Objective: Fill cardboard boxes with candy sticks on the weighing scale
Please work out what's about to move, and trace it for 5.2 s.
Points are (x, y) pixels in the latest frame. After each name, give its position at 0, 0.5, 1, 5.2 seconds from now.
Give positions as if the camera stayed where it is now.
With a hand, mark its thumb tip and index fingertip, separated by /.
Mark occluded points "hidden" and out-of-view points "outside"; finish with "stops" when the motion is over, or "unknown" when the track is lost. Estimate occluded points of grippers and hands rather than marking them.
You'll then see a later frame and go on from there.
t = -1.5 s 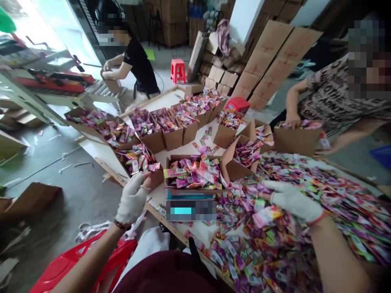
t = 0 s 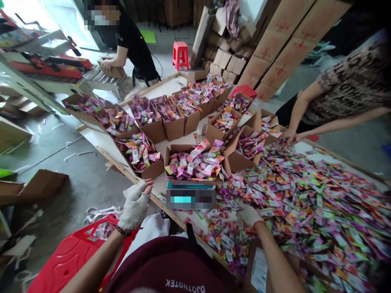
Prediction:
handful of wrapped candy sticks: hidden (213, 158) (201, 159) hidden
left hand: (150, 187)/(153, 183) (151, 190)/(153, 185) (138, 183)/(140, 182) unknown

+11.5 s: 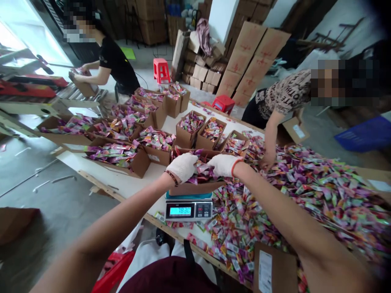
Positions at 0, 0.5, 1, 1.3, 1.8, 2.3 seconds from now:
small bunch of wrapped candy sticks: hidden (268, 171) (222, 156) (218, 162) hidden hidden
left hand: (195, 166)/(195, 163) (165, 162)/(166, 159) (137, 190)/(136, 188) (138, 192)/(138, 190) (163, 178)/(163, 176) (163, 179)/(162, 177)
right hand: (217, 171)/(209, 169) (271, 173)/(272, 174) (223, 161)/(220, 157) (224, 165)/(223, 164) (227, 167)/(227, 169) (230, 165)/(230, 167)

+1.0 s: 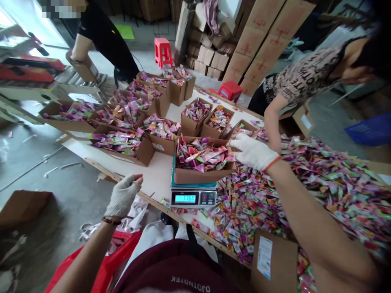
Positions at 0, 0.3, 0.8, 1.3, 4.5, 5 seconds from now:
open cardboard box of candy sticks: (242, 133) (242, 133) (242, 133) (242, 133) (244, 162) (233, 164)
left hand: (143, 179)/(142, 177) (144, 180)/(144, 178) (169, 168)/(169, 165) (169, 168)/(168, 167) (240, 136)/(237, 135) (207, 144)/(205, 149)
right hand: (231, 152)/(228, 148) (231, 156)/(229, 155) (235, 158)/(235, 160) (239, 156)/(238, 158) unknown

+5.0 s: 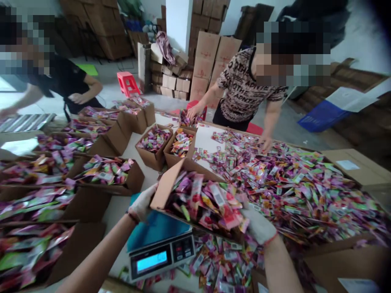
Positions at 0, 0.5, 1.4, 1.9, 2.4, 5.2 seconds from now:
open cardboard box of candy sticks: (200, 199) (154, 212) stops
handful of wrapped candy sticks: hidden hidden (218, 228) (130, 217) (130, 235) (130, 235)
left hand: (164, 183)/(166, 186) (81, 272)/(95, 260) outside/(85, 270) outside/(81, 284) outside/(82, 282) outside/(90, 290)

